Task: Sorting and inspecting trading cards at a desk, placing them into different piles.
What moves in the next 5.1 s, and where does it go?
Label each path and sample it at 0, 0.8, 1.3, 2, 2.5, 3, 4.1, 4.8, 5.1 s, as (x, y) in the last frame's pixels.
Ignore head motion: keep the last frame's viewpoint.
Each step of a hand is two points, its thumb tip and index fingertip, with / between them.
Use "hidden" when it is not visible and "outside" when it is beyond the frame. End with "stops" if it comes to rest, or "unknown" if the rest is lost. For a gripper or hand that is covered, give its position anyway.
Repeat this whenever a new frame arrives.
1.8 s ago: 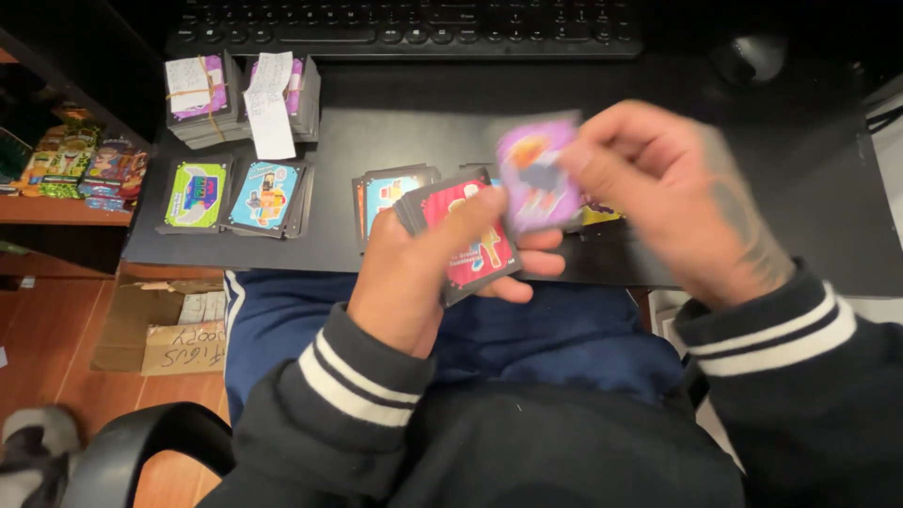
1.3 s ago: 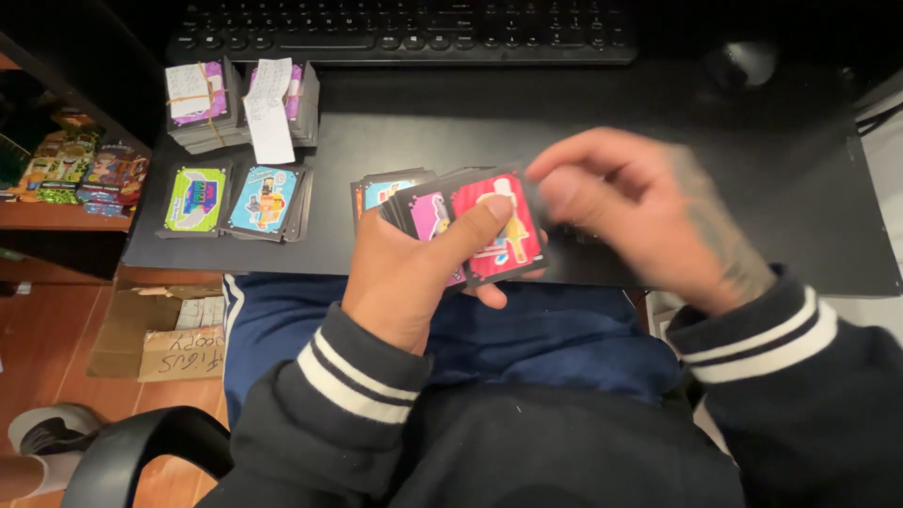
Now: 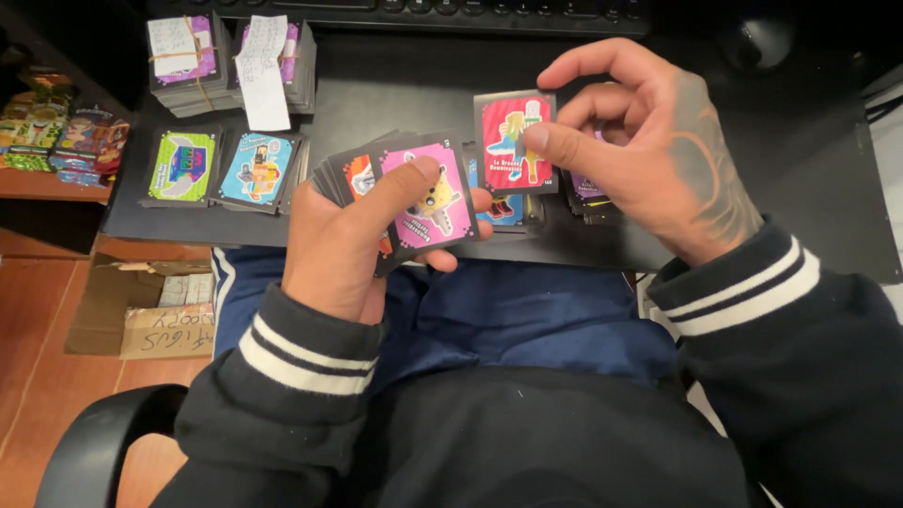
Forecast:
stack of trading cards: (378, 202) (444, 227) (501, 269) (519, 277) (493, 248) (307, 146) (345, 179) (362, 190) (383, 194)
pink card with yellow figure: (426, 196) (476, 233) (505, 275) (526, 281) (502, 248) (357, 122) (498, 191) hidden hidden
orange card with gray figure: hidden hidden hidden hidden hidden hidden (407, 166) (500, 191) (500, 191)
yellow card with blue figure: hidden hidden hidden hidden hidden hidden (337, 169) (418, 180) (505, 117)
green card with white and orange figure: hidden hidden hidden hidden hidden hidden hidden (361, 183) (395, 191)
left hand: (441, 166)/(449, 177) (491, 210)/(507, 217) (532, 254)/(555, 252) (552, 274)/(571, 275) (515, 228)/(553, 232) (364, 106)/(374, 94) (419, 146)/(425, 143) (434, 161)/(430, 158) (407, 166)/(454, 164)

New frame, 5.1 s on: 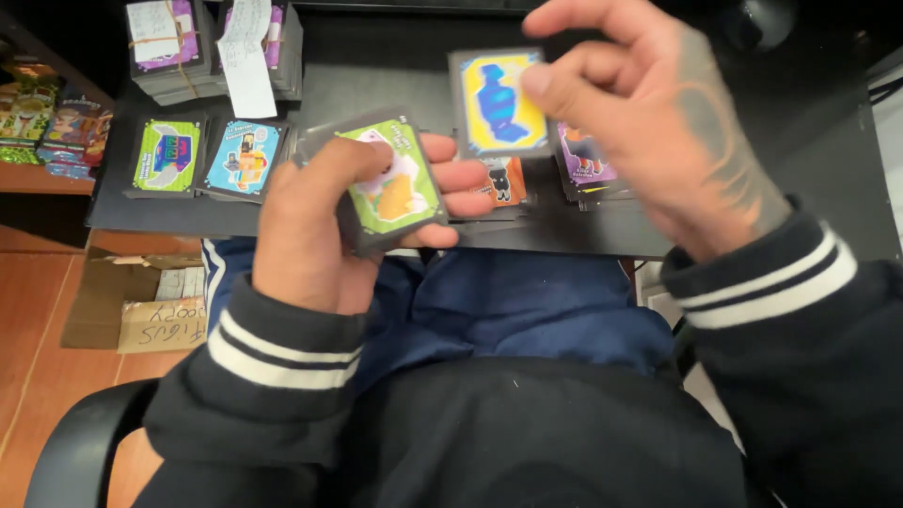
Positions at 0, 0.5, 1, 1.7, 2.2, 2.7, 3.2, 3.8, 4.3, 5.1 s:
stack of trading cards: (378, 183) (353, 170) (361, 176) (359, 178) (411, 190) (414, 187) (282, 119) (365, 125) (456, 172) (460, 183)
yellow card with blue figure: (502, 103) (498, 180) hidden hidden hidden hidden hidden hidden hidden hidden
green card with white and orange figure: (388, 178) (431, 163) (485, 169) (481, 161) (481, 161) (481, 161) (481, 161) (481, 161) hidden hidden
blue card with red figure: hidden (356, 165) (397, 170) (584, 156) (584, 155) hidden hidden hidden hidden hidden
blue card with hatted figure: hidden hidden hidden (412, 166) (609, 96) (604, 116) (595, 145) (595, 145) hidden hidden
purple card with orange-headed figure: hidden hidden hidden (347, 171) (429, 190) (499, 152) (383, 30) (481, 71) (602, 149) hidden
yellow card with dark purple figure: hidden hidden hidden hidden hidden (428, 186) (288, 120) (375, 127) (520, 170) (600, 138)
magenta card with teal figure: hidden hidden hidden hidden hidden hidden hidden hidden (450, 164) (530, 172)
left hand: (402, 153)/(451, 152) (438, 144)/(430, 135) (407, 137)/(428, 149) (422, 140)/(430, 158) (443, 165)/(488, 171) (488, 140)/(505, 151) (360, 63)/(372, 78) (460, 84)/(451, 114) (537, 142)/(532, 150) (535, 134)/(540, 156)
right hand: (522, 78)/(529, 53) (472, 130)/(482, 134) (503, 151)/(506, 110) (586, 139)/(597, 106) (609, 96)/(626, 40) (519, 127)/(533, 140) outside/(462, 51) (509, 28)/outside (589, 126)/(586, 98) outside/(543, 56)

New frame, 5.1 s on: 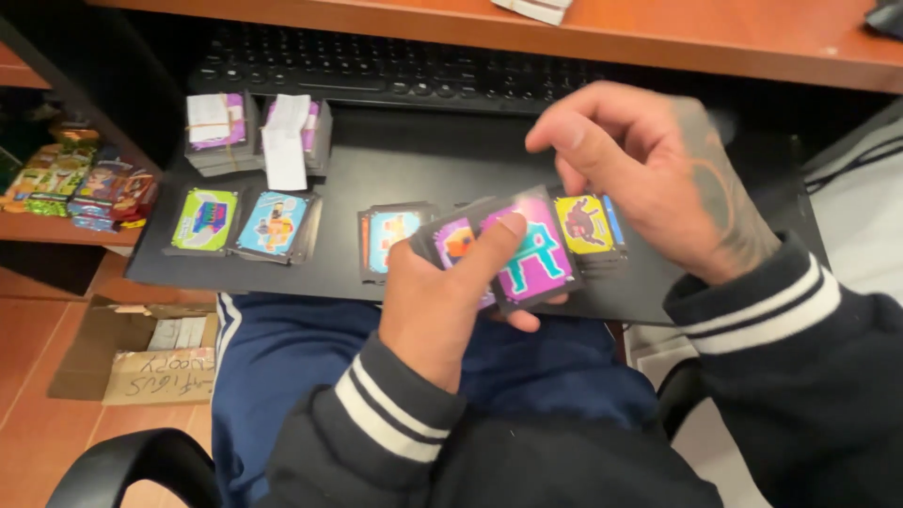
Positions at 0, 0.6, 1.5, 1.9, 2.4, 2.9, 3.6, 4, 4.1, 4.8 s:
stack of trading cards: (466, 257) (427, 236) (454, 260) (465, 265) (457, 269) (446, 266) (461, 277) (448, 271) (453, 267) (424, 269)
magenta card with teal figure: (525, 250) (501, 230) hidden hidden hidden hidden hidden hidden hidden hidden
purple card with orange-headed figure: (460, 254) (434, 234) (578, 227) hidden hidden hidden hidden hidden hidden hidden
pink card with blue figure: hidden hidden (471, 258) (545, 216) hidden hidden hidden hidden hidden hidden
lime card with red and gray figure: hidden hidden hidden (471, 263) (522, 240) hidden hidden hidden hidden hidden
magenta card with teal figure: hidden hidden hidden hidden (467, 270) (508, 261) hidden hidden hidden hidden
yellow card with dark purple figure: hidden hidden hidden hidden hidden (452, 265) (531, 223) (563, 228) stops
green card with white and orange figure: hidden hidden hidden hidden hidden hidden (471, 280) (500, 268) (517, 250) hidden
light blue card with red figure: hidden hidden hidden hidden hidden hidden hidden (443, 271) (458, 267) (487, 224)
left hand: (529, 220)/(533, 235) (507, 202)/(507, 228) (482, 231)/(509, 239) (493, 237)/(523, 246) (505, 237)/(526, 245) (513, 240)/(514, 237) (495, 226)/(521, 250) (515, 234)/(519, 245) (516, 234)/(530, 238) (462, 225)/(486, 258)
right hand: (559, 121)/(535, 160) (516, 210)/(528, 217) (593, 213)/(598, 166) (559, 209)/(570, 185) (534, 222)/(547, 222) (529, 228)/(531, 229) (550, 210)/(559, 205) (545, 218)/(541, 199) (534, 216)/(541, 209) (508, 206)/(524, 191)

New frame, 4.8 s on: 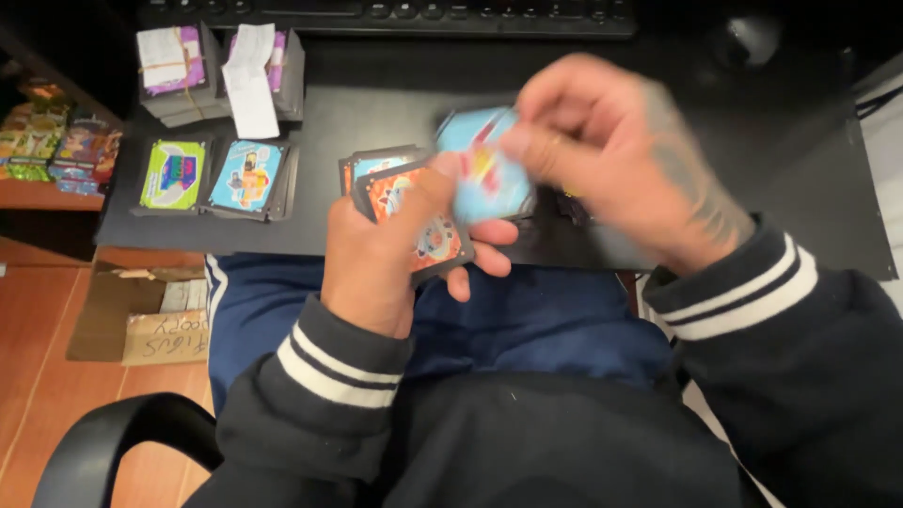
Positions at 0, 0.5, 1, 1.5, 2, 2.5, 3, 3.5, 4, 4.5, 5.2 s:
stack of trading cards: (413, 219) (389, 211) (380, 220) (296, 201) (270, 186) (290, 204) (251, 192) (284, 198) hidden hidden hidden
light blue card with red figure: (484, 165) (479, 181) (475, 197) stops
orange card with two round figures: (420, 219) (442, 199) (486, 107) hidden hidden hidden hidden hidden hidden hidden hidden
orange card with gray and white figure: hidden (375, 207) (389, 222) (339, 184) (378, 195) hidden hidden hidden hidden hidden hidden
pink card with blue and white figures: hidden hidden hidden (270, 203) (276, 183) (384, 99) (380, 193) hidden hidden hidden hidden
orange card with two round figures: hidden hidden hidden hidden hidden (291, 206) (315, 187) (394, 184) (378, 199) hidden hidden
light blue card with three figures: hidden hidden hidden hidden hidden hidden (244, 197) (295, 200) (374, 131) hidden hidden
light blue card with three figures: hidden hidden hidden hidden hidden hidden hidden hidden (275, 196) (355, 199) (368, 187)
left hand: (454, 166)/(484, 204) (444, 160)/(467, 171) (382, 169)/(449, 190) (339, 151)/(371, 155) (264, 143)/(329, 146) (274, 150)/(354, 166) (299, 126)/(334, 149) (296, 139)/(368, 157) (252, 109)/(344, 178) (307, 113)/(393, 218) (471, 286)/(468, 306)
right hand: (508, 142)/(526, 124) (463, 148)/(479, 153) (496, 80)/(518, 34) (401, 95)/(397, 116) (389, 168)/(392, 145) (407, 76)/(417, 77) (360, 111)/(366, 121) (395, 167)/(393, 137) (385, 123)/(397, 99) (344, 157)/(360, 143) (731, 29)/(754, 18)

